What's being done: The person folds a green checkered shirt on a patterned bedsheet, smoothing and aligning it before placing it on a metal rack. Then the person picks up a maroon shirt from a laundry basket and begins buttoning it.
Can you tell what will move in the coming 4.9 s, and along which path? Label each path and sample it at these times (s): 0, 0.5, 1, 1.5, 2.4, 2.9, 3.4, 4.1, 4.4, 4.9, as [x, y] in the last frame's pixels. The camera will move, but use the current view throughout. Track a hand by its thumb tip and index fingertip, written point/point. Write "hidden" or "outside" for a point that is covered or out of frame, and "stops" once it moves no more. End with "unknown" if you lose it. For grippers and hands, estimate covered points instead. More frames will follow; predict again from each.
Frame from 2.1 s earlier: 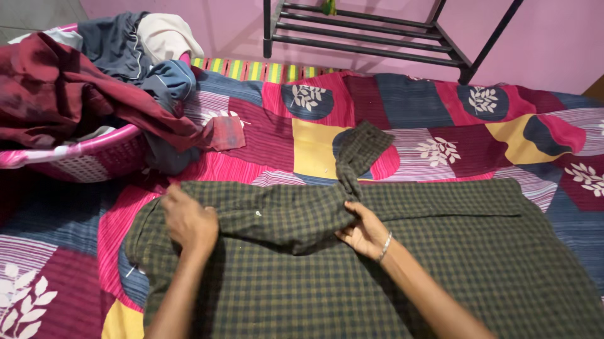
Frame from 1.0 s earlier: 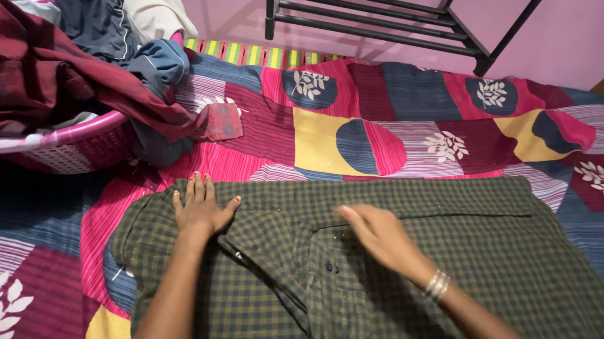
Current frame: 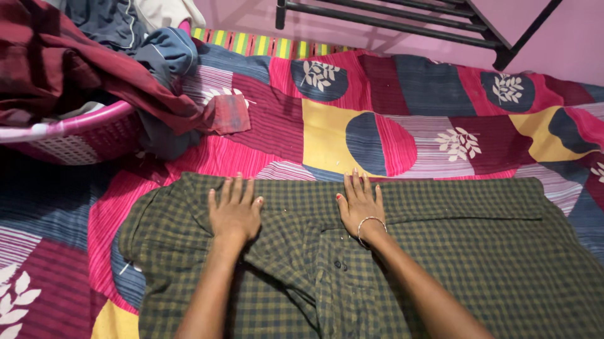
green checkered shirt: [354, 262] [347, 261] [347, 261] [347, 261] [356, 271] [363, 269] [359, 257] [363, 257] [365, 256] [368, 262]
left hand: [259, 199]/[248, 177] [212, 185]/[180, 168] [268, 203]/[246, 175] [226, 226]/[219, 196] [264, 316]/[271, 304] [271, 322]/[285, 305] [285, 312]/[279, 315] [329, 249]/[320, 217] [287, 229]/[275, 207] [275, 268]/[246, 241]
right hand: [339, 196]/[348, 173] [337, 196]/[346, 172] [338, 195]/[347, 172] [328, 224]/[335, 202] outside/[454, 328] [348, 316]/[356, 301] [378, 319]/[393, 329] [368, 316]/[381, 320] [311, 313]/[305, 276] [305, 326]/[302, 286]

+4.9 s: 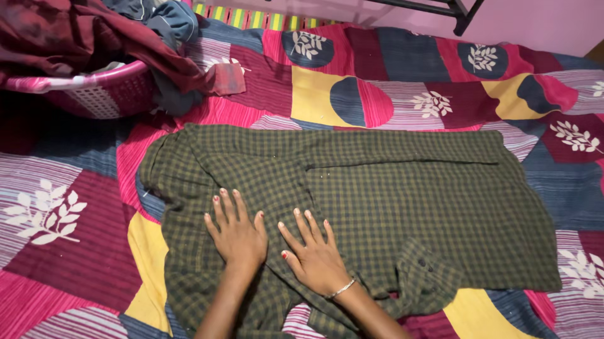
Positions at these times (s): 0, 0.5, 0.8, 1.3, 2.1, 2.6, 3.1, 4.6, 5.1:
green checkered shirt: [342, 209] [331, 203] [332, 205] [330, 206] [329, 197] [327, 190] [340, 190] [328, 192] [342, 191]
left hand: [259, 214]/[233, 192] [253, 256]/[265, 227] [252, 259]/[265, 233] [250, 227]/[246, 220] [250, 146]/[238, 148] [258, 137]/[238, 139] [286, 166]/[282, 141] [327, 173]/[302, 140] [302, 175]/[275, 145]
right hand: [284, 254]/[281, 224] [410, 260]/[383, 235] [436, 235]/[428, 229] [452, 220]/[454, 216] [482, 137]/[483, 138] [474, 134]/[482, 134] [302, 168]/[302, 143] [409, 161]/[415, 140] [397, 153]/[407, 130]

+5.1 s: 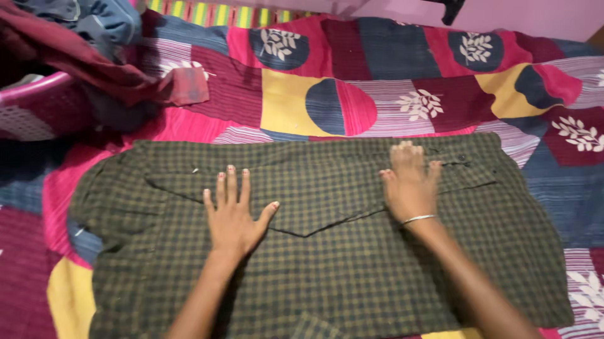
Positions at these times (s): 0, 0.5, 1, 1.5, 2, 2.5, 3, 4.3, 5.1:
green checkered shirt: [316, 234] [314, 240] [314, 240] [314, 240] [314, 240] [320, 238] [304, 200] stops
left hand: [275, 204]/[243, 170] [210, 198]/[200, 171] [238, 214]/[219, 184] [241, 274]/[218, 233] outside/[262, 307] outside/[239, 326] [233, 218]/[234, 209] [352, 249]/[341, 211] [309, 224]/[301, 193]
right hand: [386, 175]/[398, 148] [278, 218]/[285, 185] [281, 224]/[290, 192] [338, 270]/[340, 234] [449, 320]/[443, 278] [559, 297]/[544, 279] [528, 203]/[531, 197] [470, 219]/[479, 196] [367, 234]/[378, 204]

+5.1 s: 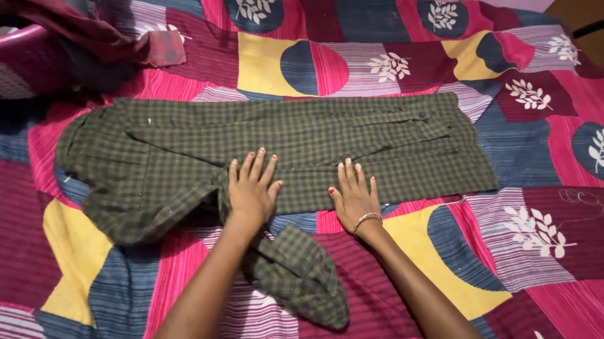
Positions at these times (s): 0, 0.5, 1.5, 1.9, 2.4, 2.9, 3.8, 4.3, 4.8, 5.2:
left hand: [281, 183]/[273, 155] [196, 204]/[167, 173] [103, 188]/[100, 197] [107, 195]/[98, 212] [90, 193]/[96, 196] [87, 196]/[90, 200] [222, 197]/[216, 169] [177, 161]/[173, 159] [128, 136]/[187, 156] [161, 145]/[179, 156]
right hand: [333, 190]/[343, 164] [281, 286]/[288, 241] [238, 195]/[252, 157] [257, 176]/[270, 157] [219, 127]/[240, 95] [234, 143]/[230, 118] [233, 195]/[235, 165] [264, 148]/[259, 130] [390, 118]/[397, 100] [386, 130]/[395, 130]

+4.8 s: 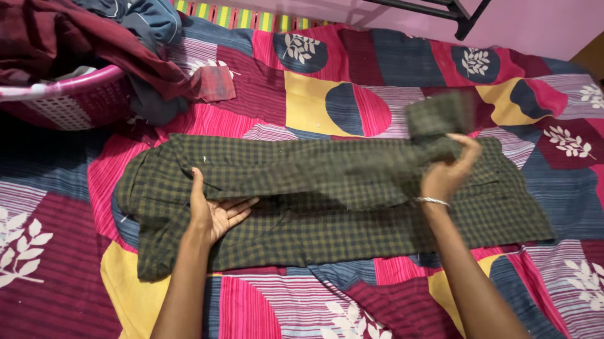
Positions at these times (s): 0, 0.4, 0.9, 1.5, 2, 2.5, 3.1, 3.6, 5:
left hand: [191, 172]/[239, 190] [219, 180]/[232, 190] [200, 177]/[229, 194] [216, 201]/[223, 203] [179, 224]/[191, 219] [171, 222]/[188, 225] [203, 223]/[163, 242] [318, 214]/[302, 184] [337, 205]/[324, 178]
right hand: [443, 159]/[450, 142] [431, 167]/[439, 167] [444, 192]/[458, 160] [482, 189]/[481, 182] [469, 202]/[507, 204] [472, 210]/[498, 204] [458, 212]/[480, 187] [364, 214]/[367, 188] [389, 210]/[393, 185]

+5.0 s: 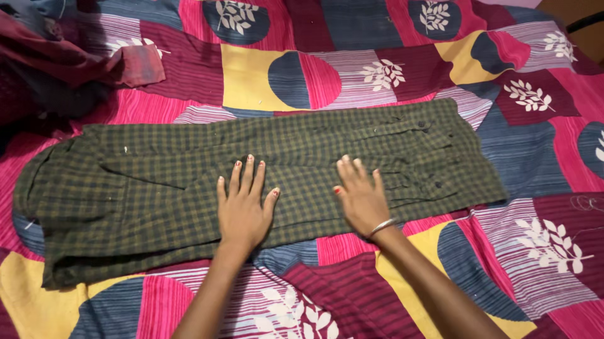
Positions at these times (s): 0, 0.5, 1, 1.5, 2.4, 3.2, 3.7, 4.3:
left hand: [276, 191]/[260, 162] [242, 203]/[220, 171] [222, 219]/[208, 182] [152, 229]/[135, 189] [215, 206]/[196, 169] [254, 188]/[233, 160] [389, 157]/[396, 144] [396, 136]/[410, 108]
right hand: [337, 189]/[340, 162] [409, 170]/[423, 149] [373, 190]/[377, 164] [359, 185]/[367, 156] [309, 189]/[316, 159] [422, 182]/[440, 156] [450, 197]/[503, 178] [430, 201]/[468, 191]

